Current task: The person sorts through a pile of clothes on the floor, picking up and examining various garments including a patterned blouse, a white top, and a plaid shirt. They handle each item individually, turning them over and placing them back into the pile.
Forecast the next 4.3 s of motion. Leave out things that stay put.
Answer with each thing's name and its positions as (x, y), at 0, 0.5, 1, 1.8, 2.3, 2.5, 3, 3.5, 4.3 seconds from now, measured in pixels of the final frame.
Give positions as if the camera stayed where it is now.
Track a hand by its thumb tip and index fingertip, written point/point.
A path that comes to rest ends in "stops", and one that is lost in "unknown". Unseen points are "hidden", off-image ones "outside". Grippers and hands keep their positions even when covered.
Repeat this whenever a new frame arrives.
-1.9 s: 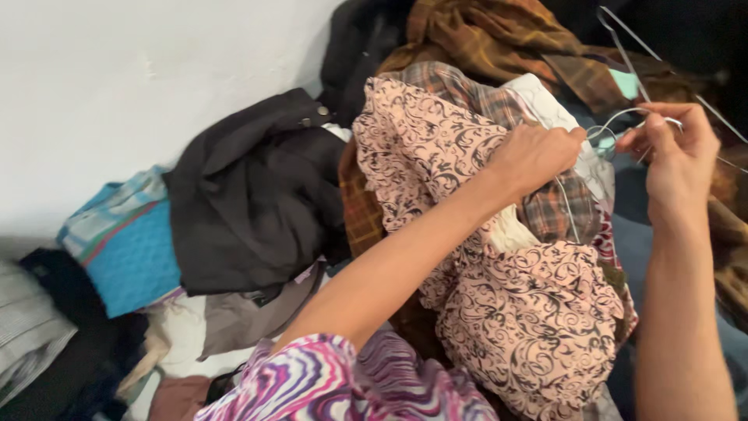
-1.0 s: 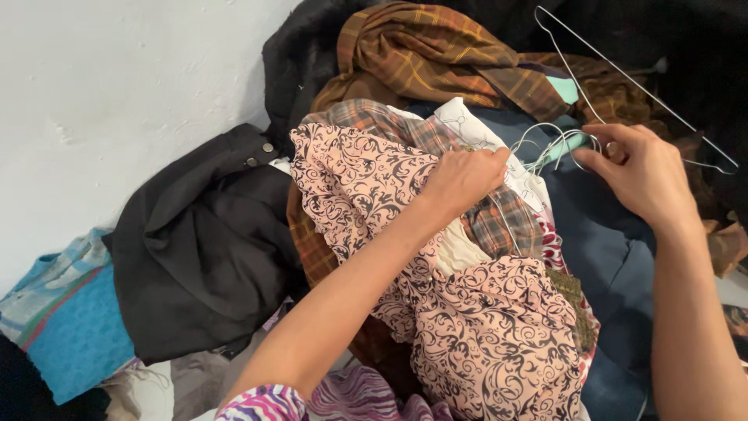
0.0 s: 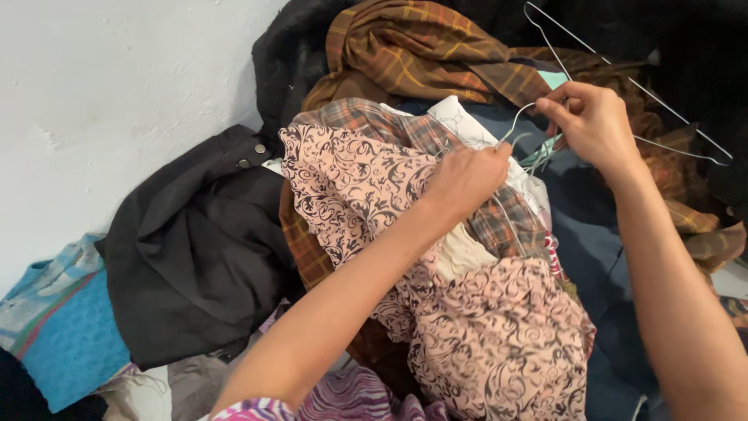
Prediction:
pink floral patterned blouse: (444, 287) (445, 281) (442, 285) (318, 369) (345, 353) (333, 348) (341, 324) (333, 335) (341, 337)
gray wire hanger: (500, 158) (506, 151) (489, 119) (47, 253) (108, 259) (184, 254) (292, 269) (283, 305) (306, 293)
cream white top: (458, 254) (464, 252) (462, 239) (162, 349) (219, 323) (252, 308) (259, 283) (251, 293) (302, 299)
white wire hanger: (520, 115) (522, 111) (517, 115) (484, 149) stops
left hand: (497, 162)/(493, 157) (500, 157)/(498, 154) (496, 128)/(483, 118) (39, 238)/(17, 229) (105, 243)/(93, 239) (197, 263)/(181, 247) (254, 291)/(230, 259) (211, 286)/(198, 280) (178, 259)/(217, 270)
right hand: (543, 103)/(545, 109) (547, 96)/(557, 97) (544, 116)/(557, 99) (154, 345)/(134, 318) (185, 295)/(190, 258) (199, 283)/(186, 249) (227, 281)/(267, 263) (255, 297)/(274, 288) (259, 287)/(294, 290)

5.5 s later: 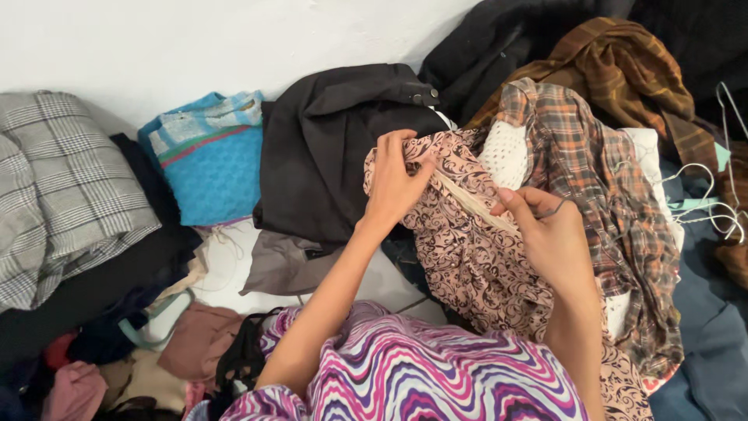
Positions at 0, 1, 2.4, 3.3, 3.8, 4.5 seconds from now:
pink floral patterned blouse: (485, 257) (493, 242) (547, 263) (529, 267) stops
gray wire hanger: (532, 216) (553, 168) hidden (511, 160) stops
cream white top: (470, 202) (479, 183) (468, 187) (457, 210) stops
left hand: (431, 158)/(408, 135) (416, 137)/(394, 136) (459, 209)/(455, 211) (446, 234)/(438, 235) (444, 230)/(444, 232) (437, 237)/(440, 238)
right hand: (504, 193)/(497, 216) (533, 146)/(531, 160) (468, 217)/(474, 214) (456, 238)/(457, 233) (456, 232)/(459, 228) (450, 243)/(452, 241)

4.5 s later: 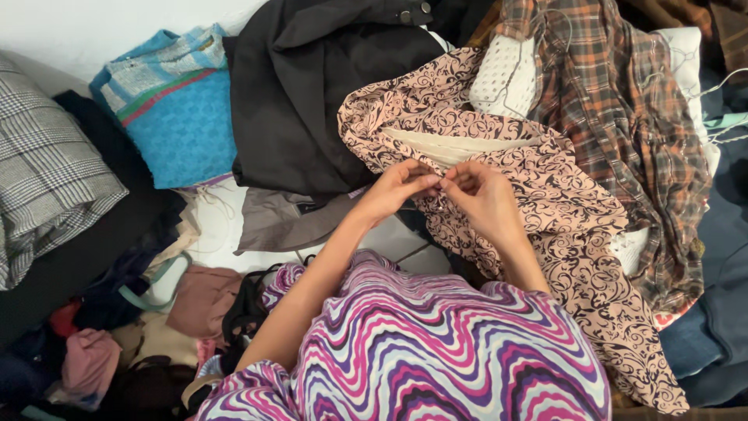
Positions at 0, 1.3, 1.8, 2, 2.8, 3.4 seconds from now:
pink floral patterned blouse: (538, 199) (529, 187) (483, 170) (488, 166) (475, 183) (242, 48)
gray wire hanger: (511, 82) (511, 82) (511, 82) (511, 82) (457, 40) hidden
cream white top: (450, 147) (437, 148) (443, 89) (445, 91) (410, 101) hidden
left hand: (431, 179)/(435, 180) (419, 170)/(419, 153) (439, 127)/(410, 93) (401, 127)/(337, 79) (321, 76)/(341, 48) outside
right hand: (445, 185)/(446, 182) (458, 178)/(464, 155) (487, 130)/(519, 87) (520, 137)/(618, 84) (544, 142)/(541, 144) outside

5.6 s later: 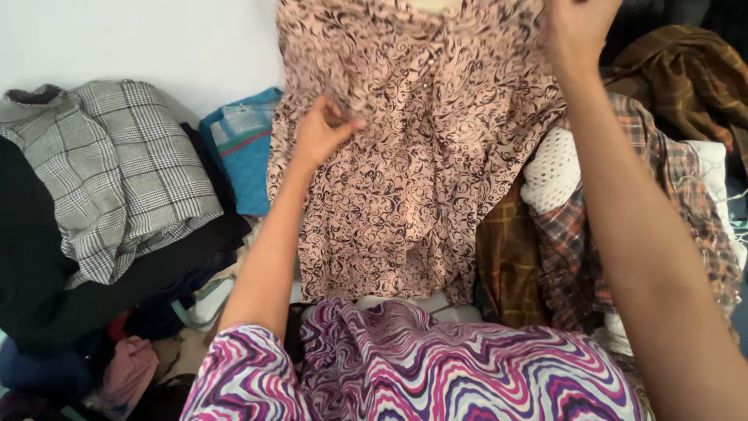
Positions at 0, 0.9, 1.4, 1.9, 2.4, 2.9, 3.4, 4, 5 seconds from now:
pink floral patterned blouse: (403, 146) (384, 159) (371, 184) (376, 174) (384, 164) (397, 155) (412, 143) (395, 138) (393, 142)
gray wire hanger: hidden outside (416, 50) stops
cream white top: (432, 6) (408, 22) (379, 86) (392, 79) (392, 79) (392, 79) (392, 79) (392, 79) (388, 217)
left hand: (363, 127)/(335, 115) (265, 174)/(262, 163) (332, 222)/(295, 202) (304, 223)/(296, 209) (407, 226)/(388, 202) (406, 201)/(385, 196) (358, 160)/(352, 155) (335, 216)/(318, 164) (367, 200)/(373, 182)

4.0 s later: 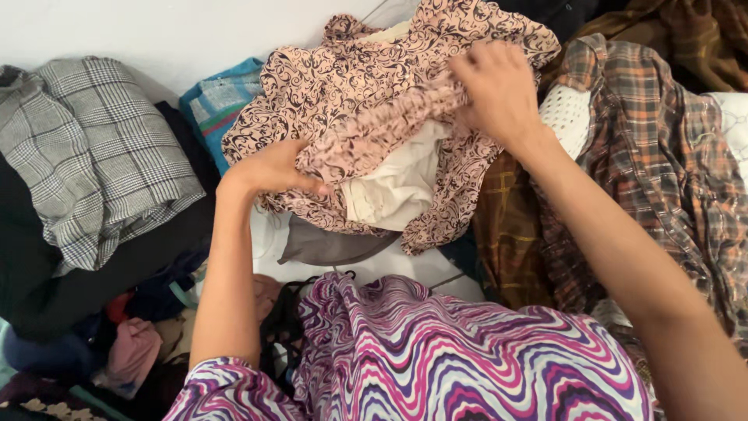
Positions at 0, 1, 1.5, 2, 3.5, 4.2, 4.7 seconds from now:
cream white top: (397, 185) (382, 185) (365, 170) (382, 172) (388, 179) (396, 161) (393, 157)
left hand: (326, 186)/(307, 135) (359, 169)/(364, 150) (330, 84)/(322, 95) (399, 214)/(384, 189) (363, 204)/(332, 161) (315, 163)/(303, 151) (300, 162)/(294, 162)
right hand: (459, 105)/(457, 69) (392, 208)/(400, 168) (408, 208)/(407, 194) (416, 175)/(412, 173) (483, 150)/(468, 150) (529, 134)/(511, 129) (531, 131)/(518, 129)

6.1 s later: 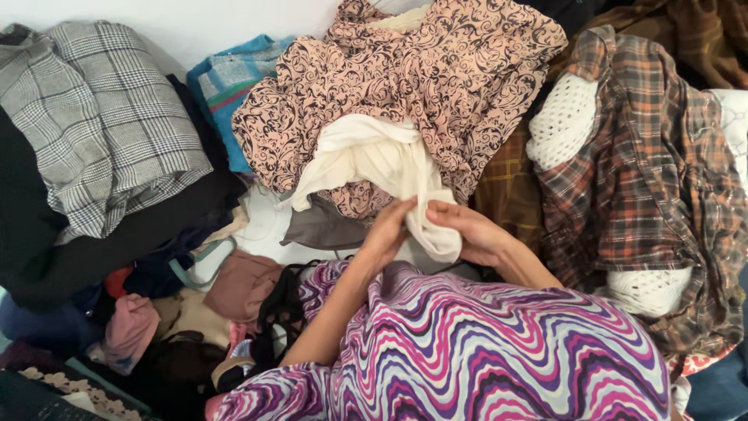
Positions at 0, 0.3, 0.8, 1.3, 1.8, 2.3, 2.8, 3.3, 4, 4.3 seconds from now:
pink floral patterned blouse: (403, 88) (415, 82) (418, 68) (413, 61) (379, 75) (478, 142) (472, 141) (400, 46) outside outside
cream white top: (392, 170) (372, 160) (362, 133) (364, 131) (415, 123) (419, 100) (411, 99) (400, 156) (401, 125) (424, 113)
left hand: (410, 197)/(419, 198) (336, 164)/(359, 154) (270, 120)/(290, 112) (292, 130)/(314, 119) (383, 196)/(365, 192) (405, 20)/(402, 12) (401, 44)/(391, 27) unknown
right hand: (430, 209)/(416, 213) (418, 197)/(434, 166) (483, 107)/(561, 53) (469, 93)/(476, 58) (504, 12)/(500, 12) outside (494, 10)/outside (471, 128)/(489, 108) (468, 42)/(472, 32) (503, 28)/(494, 25)

